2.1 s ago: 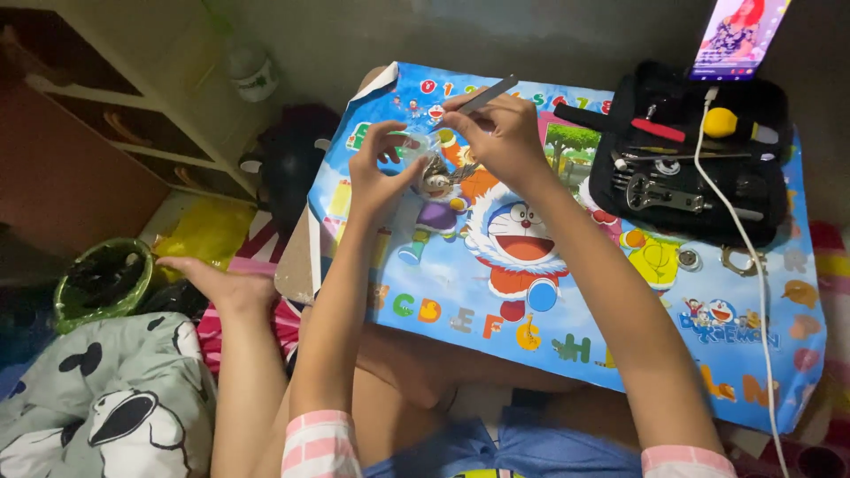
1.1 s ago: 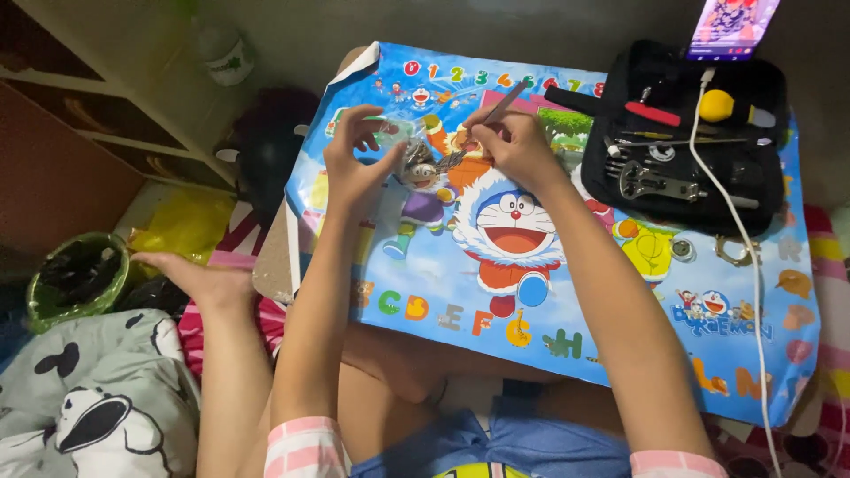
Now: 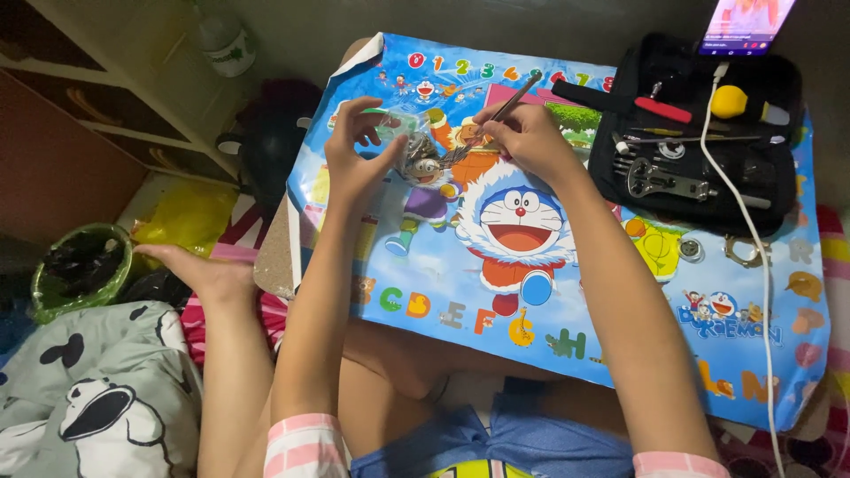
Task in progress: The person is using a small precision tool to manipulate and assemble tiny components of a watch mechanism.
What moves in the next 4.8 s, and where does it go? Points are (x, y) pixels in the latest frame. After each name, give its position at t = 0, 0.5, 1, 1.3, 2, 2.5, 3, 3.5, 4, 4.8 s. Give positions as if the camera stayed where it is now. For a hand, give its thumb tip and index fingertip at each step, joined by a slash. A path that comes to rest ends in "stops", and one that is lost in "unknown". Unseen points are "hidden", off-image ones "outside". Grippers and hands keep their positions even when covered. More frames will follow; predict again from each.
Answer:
metal tweezers: (501, 113) (499, 114) (501, 111) (512, 100) (467, 86) (451, 96) (470, 97) (463, 126) stops
left hand: (406, 132)/(380, 102) (406, 133)/(379, 103) (405, 133)/(380, 103) (405, 134)/(379, 103) (413, 152)/(389, 111) (415, 151)/(392, 113) (407, 140)/(382, 108) stops
right hand: (488, 126)/(474, 122) (485, 129)/(479, 124) (482, 124)/(483, 127) (487, 109)/(488, 122) (440, 104)/(436, 101) (421, 111)/(418, 103) (447, 118)/(450, 116) (452, 146)/(458, 143) (449, 145)/(464, 145) (448, 144)/(469, 151)

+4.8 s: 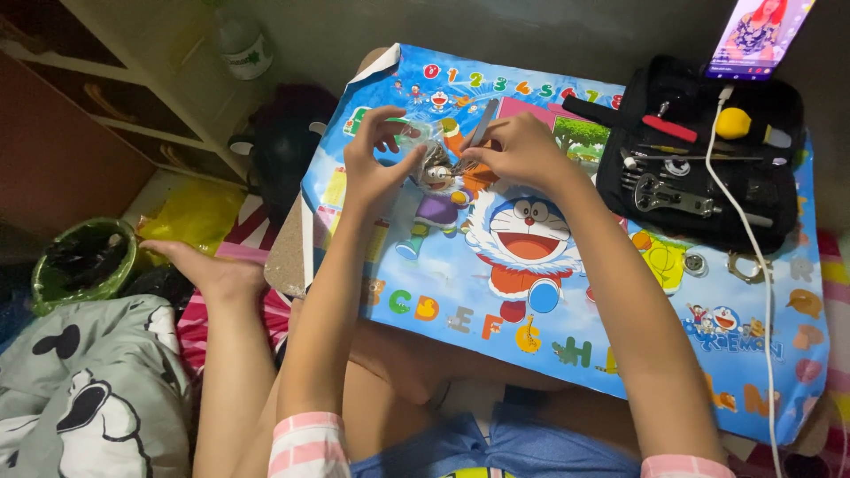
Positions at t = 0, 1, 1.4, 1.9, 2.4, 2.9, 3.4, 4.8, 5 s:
metal tweezers: (478, 135) (497, 90) (468, 110) (469, 182) (457, 215) (466, 125) (459, 126) (472, 108) (459, 120)
right hand: (464, 151)/(484, 159) (468, 98)/(467, 94) (442, 113)/(439, 110) (466, 205)/(467, 205) (455, 228)/(457, 225) (453, 133)/(453, 136) (437, 149)/(434, 141) (445, 125)/(440, 124) (436, 126)/(431, 125)

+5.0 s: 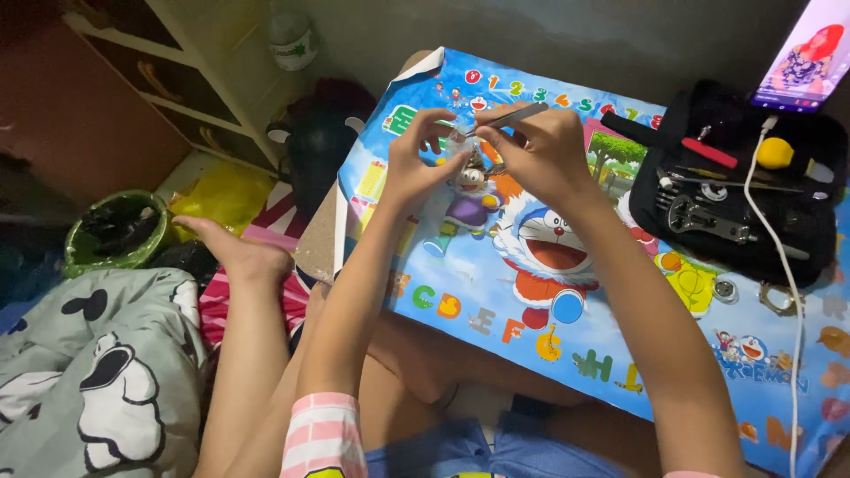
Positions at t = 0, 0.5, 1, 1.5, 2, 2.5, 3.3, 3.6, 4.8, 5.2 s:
metal tweezers: (506, 119) (529, 188) (516, 192) (530, 145) (526, 121) (524, 126) (531, 137) (537, 130) (563, 101) (531, 107)
right hand: (482, 124)/(478, 122) (522, 205)/(523, 205) (512, 211)/(510, 208) (505, 168)/(501, 161) (495, 121)/(485, 112) (516, 144)/(526, 149) (517, 157)/(518, 158) (516, 151)/(516, 151) (532, 117)/(529, 116) (498, 120)/(491, 112)

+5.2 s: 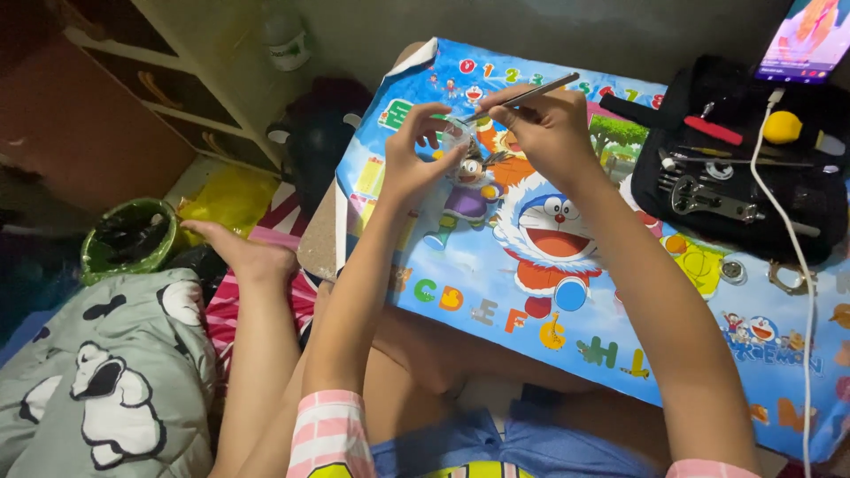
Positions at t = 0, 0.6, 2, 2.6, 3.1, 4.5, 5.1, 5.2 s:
metal tweezers: (523, 97) (425, 217) (381, 265) (380, 260) (382, 260) (495, 117) (510, 108) (512, 107)
left hand: (466, 150)/(449, 110) (462, 147)/(444, 109) (462, 132)/(438, 98) (459, 129)/(432, 95) (456, 129)/(431, 98) (461, 142)/(438, 101) stops
right hand: (490, 112)/(482, 103) (419, 243)/(420, 241) (377, 284)/(385, 279) (375, 283)/(381, 276) (376, 283)/(385, 280) (458, 137)/(455, 131) (475, 106)/(471, 102) (476, 107)/(473, 100)

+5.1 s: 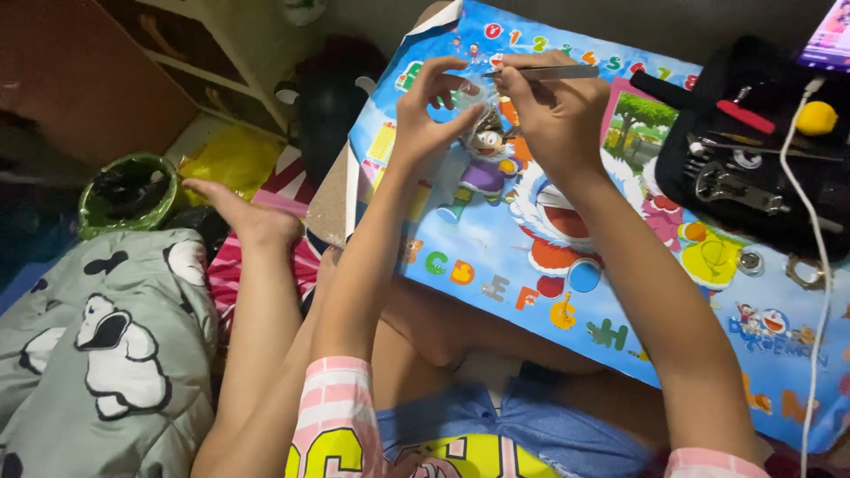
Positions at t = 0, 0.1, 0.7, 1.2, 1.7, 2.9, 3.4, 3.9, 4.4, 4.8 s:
metal tweezers: (542, 73) (544, 72) (555, 87) (555, 92) (570, 83) (567, 87) (585, 72) (553, 56) (563, 91) (560, 94)
right hand: (504, 69)/(500, 64) (504, 70)/(501, 62) (537, 113)/(536, 99) (542, 119)/(537, 107) (548, 106)/(543, 100) (548, 113)/(542, 104) (560, 91)/(557, 86) (520, 72)/(518, 60) (545, 122)/(543, 106) (542, 120)/(547, 113)

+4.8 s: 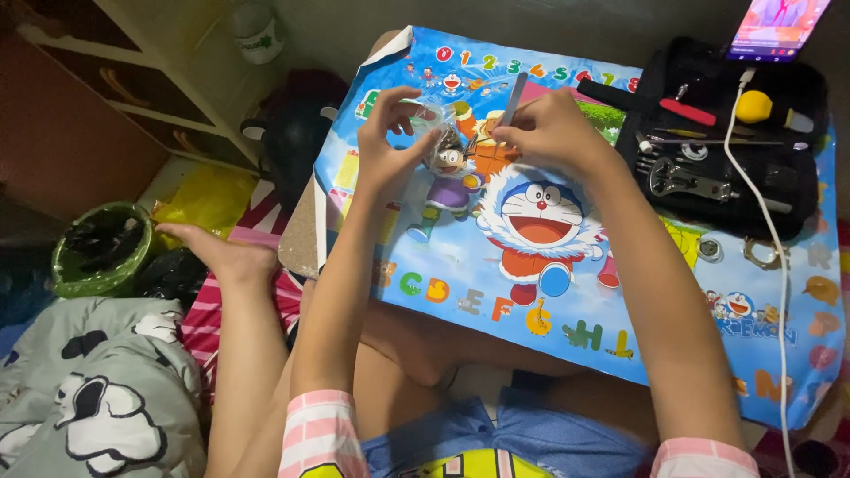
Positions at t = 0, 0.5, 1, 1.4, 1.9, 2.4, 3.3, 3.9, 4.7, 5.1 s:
metal tweezers: (511, 109) (517, 85) (487, 90) (498, 89) (497, 114) (518, 76) (518, 104) (535, 78) (507, 79) (500, 106)
right hand: (498, 135)/(502, 128) (499, 99)/(501, 105) (457, 102)/(452, 92) (490, 107)/(493, 112) (492, 136)/(490, 132) (493, 97)/(490, 98) (503, 119)/(498, 114) (508, 98)/(503, 99) (488, 89)/(485, 86) (484, 130)/(484, 123)

